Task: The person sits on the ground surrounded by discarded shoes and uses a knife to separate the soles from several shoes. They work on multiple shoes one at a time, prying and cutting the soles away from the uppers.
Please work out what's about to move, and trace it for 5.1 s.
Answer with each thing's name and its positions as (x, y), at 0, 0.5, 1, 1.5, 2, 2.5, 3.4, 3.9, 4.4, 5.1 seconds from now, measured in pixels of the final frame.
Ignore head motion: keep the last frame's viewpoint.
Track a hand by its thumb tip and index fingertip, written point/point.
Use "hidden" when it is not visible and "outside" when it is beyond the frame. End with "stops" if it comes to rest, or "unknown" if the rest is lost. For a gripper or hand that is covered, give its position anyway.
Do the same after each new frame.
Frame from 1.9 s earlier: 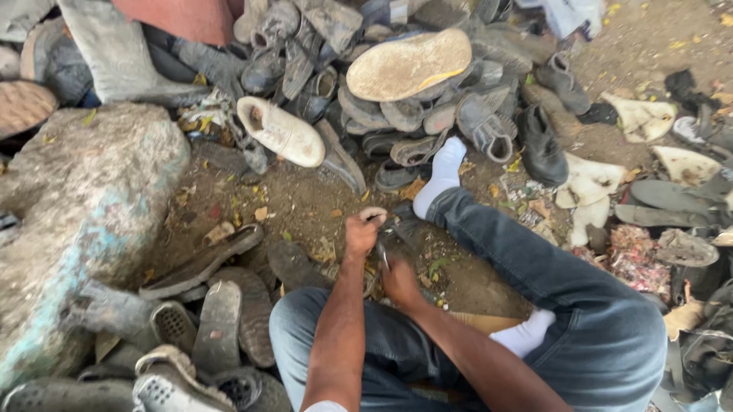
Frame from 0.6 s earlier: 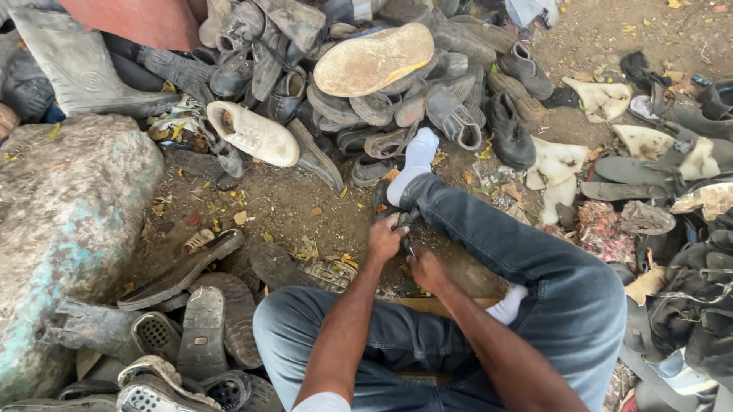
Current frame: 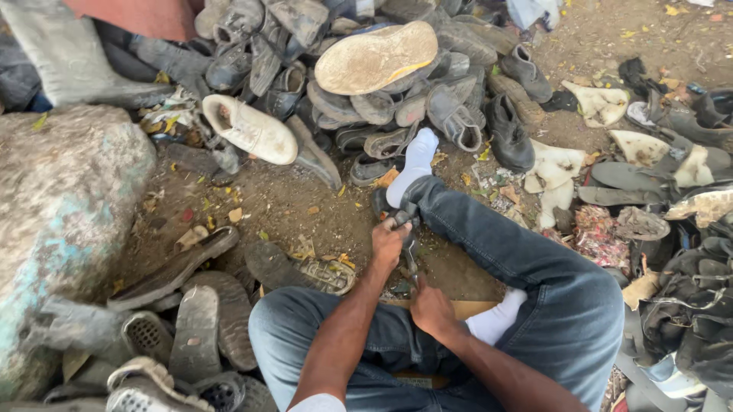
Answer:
knife with a steel blade: (412, 268) (407, 267) (408, 266) (409, 265) (406, 246) (404, 238) (393, 257) (401, 264) (408, 259) (411, 257)
dusty black shoe with orange lining: (397, 220) (398, 219) (397, 215) (408, 225) (378, 227) (378, 220) (375, 220) (379, 222) (378, 216) (374, 217)
left hand: (414, 219)/(413, 215) (405, 203)/(401, 198) (408, 198)/(407, 192) (394, 235)/(396, 238) (391, 222)/(386, 220) (394, 212)/(386, 210) (381, 206)/(378, 202) (386, 197)/(383, 199) (401, 245)/(389, 231) (397, 221)/(392, 221)
right hand: (413, 284)/(416, 272) (402, 277)/(405, 269) (384, 267)/(388, 265) (402, 273)/(405, 272) (406, 257)/(408, 245) (409, 253)/(407, 241) (397, 273)/(398, 258) (406, 280)/(404, 272) (406, 268)/(405, 254) (416, 266)/(416, 263)

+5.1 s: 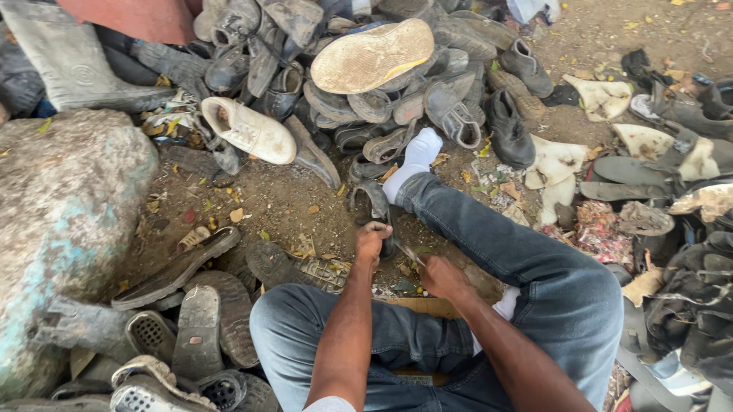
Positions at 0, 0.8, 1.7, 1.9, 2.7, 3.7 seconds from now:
knife with a steel blade: (412, 255) (393, 276) (384, 230) (388, 236) (403, 260) (407, 250)
dusty black shoe with orange lining: (374, 215) (375, 218) (353, 221) (352, 219) (365, 226) (382, 211)
left hand: (397, 219)/(393, 219) (375, 212)/(375, 209) (356, 228)/(346, 237) (352, 228)/(341, 237) (356, 238)/(341, 247) (382, 215)/(371, 205)
right hand: (417, 264)/(418, 261) (393, 291)/(394, 282) (383, 236)/(386, 226) (380, 229)/(381, 222) (415, 272)/(416, 268) (406, 258)/(411, 257)

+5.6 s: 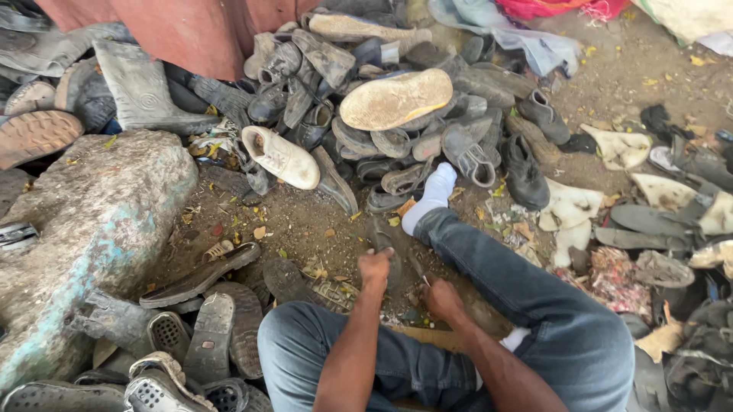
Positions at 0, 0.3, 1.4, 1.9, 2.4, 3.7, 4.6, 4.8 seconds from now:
knife with a steel blade: (419, 271) (409, 264) (439, 241) (430, 239) (418, 258) (408, 263) (408, 272) (406, 270)
dusty black shoe with orange lining: (387, 246) (88, 344) hidden hidden hidden hidden hidden hidden
dusty dark shoe with brown sole: (334, 182) (334, 182) (391, 249) (400, 256) (405, 251) stops
left hand: (394, 240)/(376, 240) (201, 303)/(205, 301) (425, 262)/(407, 249) (382, 265)/(377, 265) (397, 265)/(390, 260) (398, 272)/(399, 268) (397, 259)/(395, 252) (396, 259)/(395, 252)
right hand: (420, 284)/(422, 279) (412, 280)/(415, 275) (438, 262)/(445, 245) (429, 255)/(436, 237) (429, 279)/(429, 263) (426, 301)/(424, 270) (421, 301)/(420, 275) (417, 296)/(416, 277)

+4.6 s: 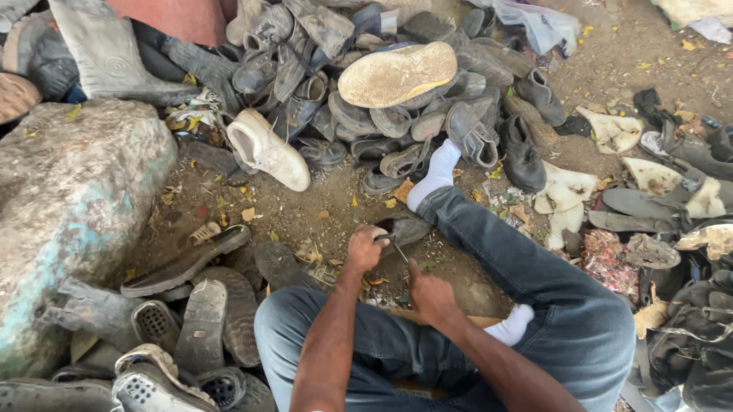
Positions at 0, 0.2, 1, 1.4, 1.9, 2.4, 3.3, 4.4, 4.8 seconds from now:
knife with a steel blade: (401, 253) (399, 251) (391, 275) (386, 281) (391, 272) (407, 270) (433, 266) (427, 274) (413, 265)
left hand: (390, 241)/(388, 233) (390, 241)/(388, 233) (396, 241)/(394, 232) (399, 241)/(398, 234) (405, 237)/(406, 229) (398, 233)/(398, 225) (419, 250)/(426, 246) (422, 240)/(421, 231) (419, 228)/(418, 218)
right hand: (414, 282)/(413, 257) (410, 277)/(408, 258) (390, 284)/(390, 285) (382, 291)/(384, 289) (384, 293)/(393, 283) (379, 286)/(393, 272) (425, 276)/(428, 273) (424, 288)/(427, 280) (408, 283)/(408, 277)

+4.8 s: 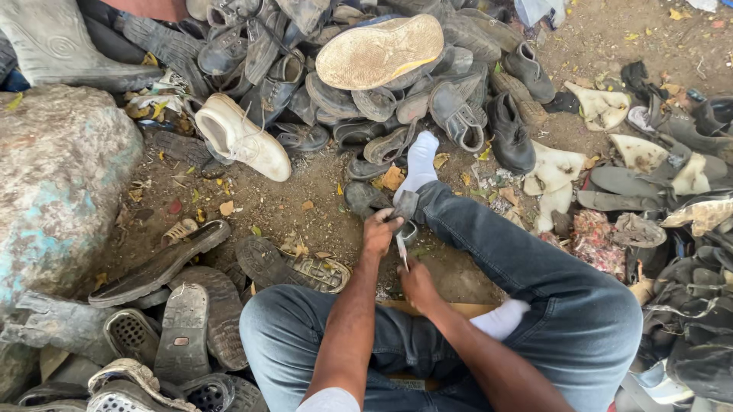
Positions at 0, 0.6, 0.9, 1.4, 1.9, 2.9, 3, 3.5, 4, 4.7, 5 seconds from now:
knife with a steel blade: (402, 251) (399, 257) (402, 262) (401, 240) (392, 239) (384, 261) (387, 257) (408, 252) (402, 267) (392, 291) (385, 282)
dusty dark shoe with brown sole: (384, 208) (382, 209) (371, 236) (377, 227) (375, 226) (382, 221) (381, 215) (384, 230) (382, 232) (387, 236) (389, 233)
left hand: (407, 214)/(406, 203) (395, 229)/(395, 224) (393, 238)/(390, 242) (398, 220)/(393, 212) (393, 213)/(391, 211) (384, 241)/(375, 214) (387, 231)/(375, 212) (399, 217)/(388, 223) (392, 211)/(383, 218) (385, 201)/(388, 210) (370, 196)/(379, 202)
right hand: (398, 269)/(398, 263) (392, 258)/(393, 247) (398, 267)/(400, 260) (399, 252)/(399, 237) (393, 263)/(396, 251) (384, 278)/(385, 269) (387, 276)/(388, 265) (411, 266)/(412, 258) (406, 281)/(405, 269) (391, 305)/(392, 290) (383, 301)/(389, 293)

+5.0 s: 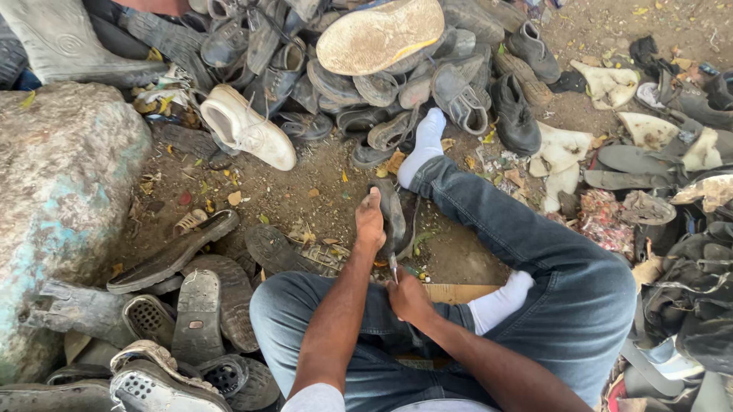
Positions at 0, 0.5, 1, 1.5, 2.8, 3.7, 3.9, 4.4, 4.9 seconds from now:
knife with a steel blade: (393, 268) (397, 264) (387, 265) (403, 231) (396, 218) (390, 252) (407, 264) (409, 255) (439, 246)
dusty dark shoe with brown sole: (395, 220) (402, 222) (396, 225) (385, 226) (390, 223) (392, 233) (396, 239) (398, 244) (372, 233)
left hand: (375, 183)/(385, 189) (376, 185)/(390, 188) (384, 199)/(367, 191) (373, 210)/(362, 202) (380, 209)/(376, 211) (371, 229)/(364, 235) (370, 234)/(363, 239) (381, 254)/(373, 259) (359, 213)/(353, 215)
right hand: (391, 287)/(397, 279) (393, 283)/(404, 268) (402, 296)/(397, 269) (408, 256)/(412, 247) (400, 232)/(399, 222) (410, 271)/(411, 269) (429, 282)/(421, 270) (429, 286)/(420, 262) (454, 266)/(449, 259)

